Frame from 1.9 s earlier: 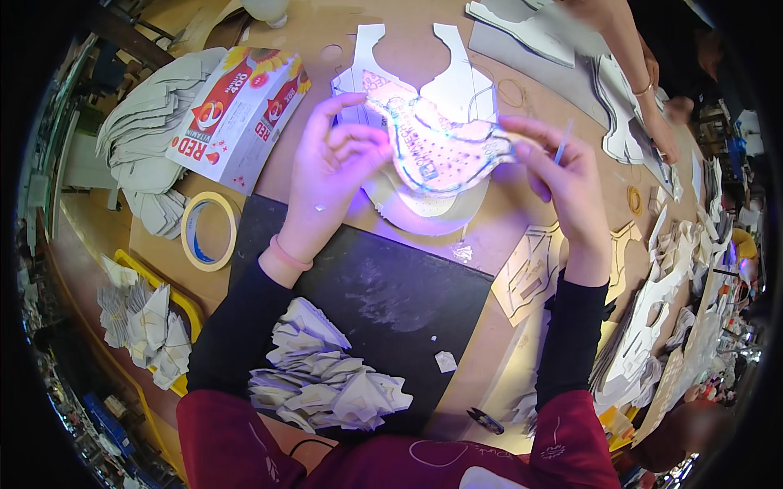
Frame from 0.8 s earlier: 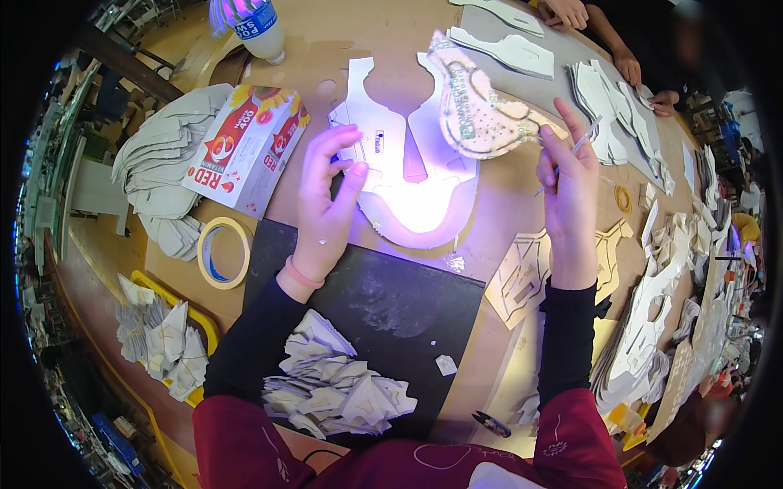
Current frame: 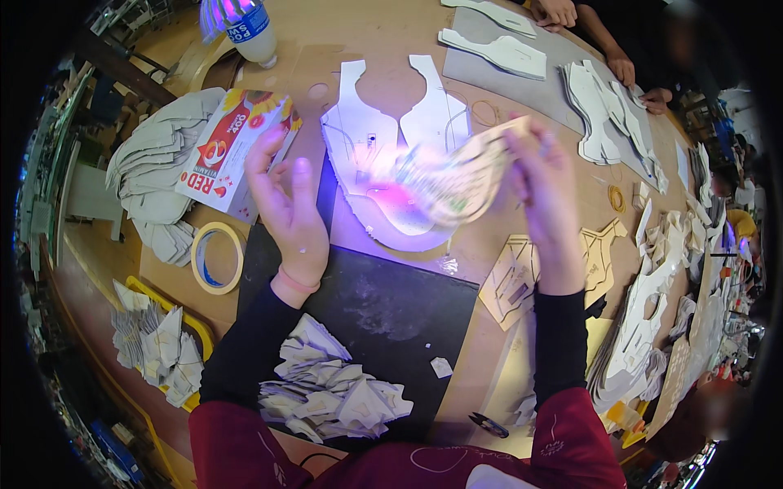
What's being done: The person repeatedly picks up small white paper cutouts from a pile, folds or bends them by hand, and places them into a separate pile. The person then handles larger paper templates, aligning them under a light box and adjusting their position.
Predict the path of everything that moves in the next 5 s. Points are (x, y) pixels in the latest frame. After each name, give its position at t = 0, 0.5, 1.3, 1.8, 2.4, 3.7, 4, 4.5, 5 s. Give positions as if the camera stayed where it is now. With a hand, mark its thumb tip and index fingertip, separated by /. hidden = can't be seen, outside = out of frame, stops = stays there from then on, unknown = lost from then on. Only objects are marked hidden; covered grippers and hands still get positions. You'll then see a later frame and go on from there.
translucent perforated toe template: (450, 181) (425, 213) (408, 197) (409, 195) (406, 191) (407, 219) (404, 222) stops
thin blue marking pen: (525, 152) (466, 162) (471, 171) (472, 195) (467, 265) (426, 277) (455, 214) (457, 203) (458, 194)
black work mat: (355, 330) (355, 330) (355, 330) (355, 330) (343, 342) (355, 346) stops
left hand: (315, 162)/(301, 136) (397, 227)/(395, 205) (359, 186)/(364, 169) (373, 186)/(373, 167) (250, 381)/(235, 367) (376, 237)/(386, 214) (388, 243)/(382, 202) (386, 252)/(374, 209) (383, 255)/(374, 209)
right hand: (512, 133)/(509, 122) (455, 178)/(466, 164) (445, 184)/(455, 156) (456, 201)/(475, 162) (453, 270)/(459, 242) (443, 265)/(410, 236) (443, 229)/(444, 196) (442, 214)/(443, 193) (438, 201)/(438, 187)

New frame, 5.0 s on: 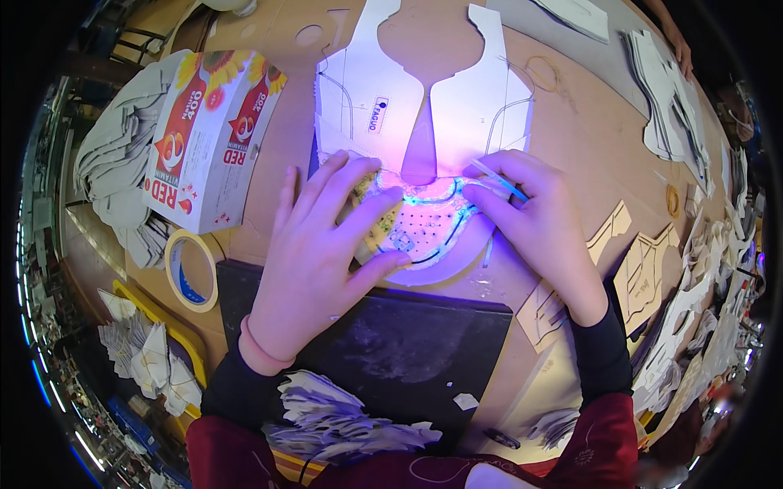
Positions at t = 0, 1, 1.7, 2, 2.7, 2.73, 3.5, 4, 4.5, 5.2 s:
thin blue marking pen: (502, 182) (502, 187) (505, 180) (507, 178) (498, 174) (498, 174) (464, 160) (438, 185) (453, 167) (484, 138)
left hand: (398, 259)/(386, 197) (395, 262)/(396, 203) (398, 261)/(398, 203) (398, 261)/(396, 204) (403, 253)/(404, 201) (402, 254)/(404, 203) (401, 250)/(412, 211) (402, 248)/(401, 221) (403, 249)/(406, 218) (400, 250)/(412, 213)
right hand: (474, 191)/(475, 169) (481, 191)/(475, 172) (482, 188)/(473, 168) (484, 185)/(474, 165) (482, 182)/(480, 164) (482, 182)/(480, 164) (424, 175)/(414, 174) (406, 200)/(394, 180) (425, 202)/(418, 188) (435, 171)/(426, 161)

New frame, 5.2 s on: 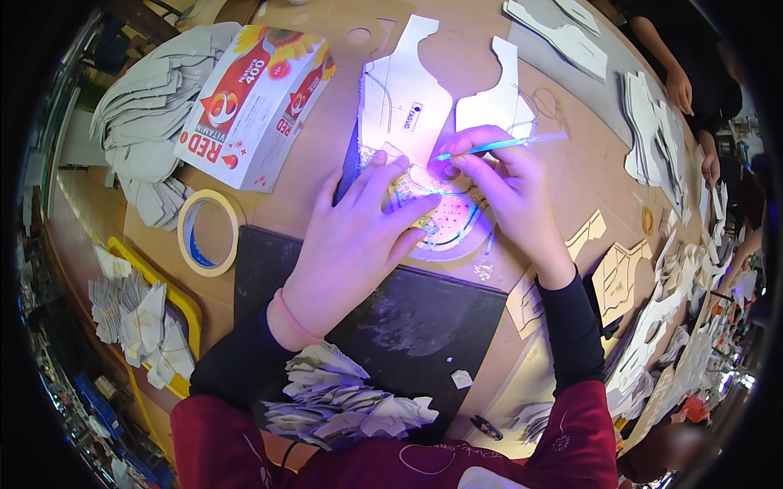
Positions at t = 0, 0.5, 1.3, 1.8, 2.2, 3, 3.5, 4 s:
thin blue marking pen: (497, 145) (457, 162) (491, 134) (480, 134) (485, 131) stops
right hand: (454, 168)/(447, 159) (432, 167)/(427, 157) (463, 151)/(460, 142) (454, 158)/(452, 150) (459, 149)/(456, 143) (455, 154)/(457, 145) (455, 154)/(457, 144) (444, 155)/(445, 146)

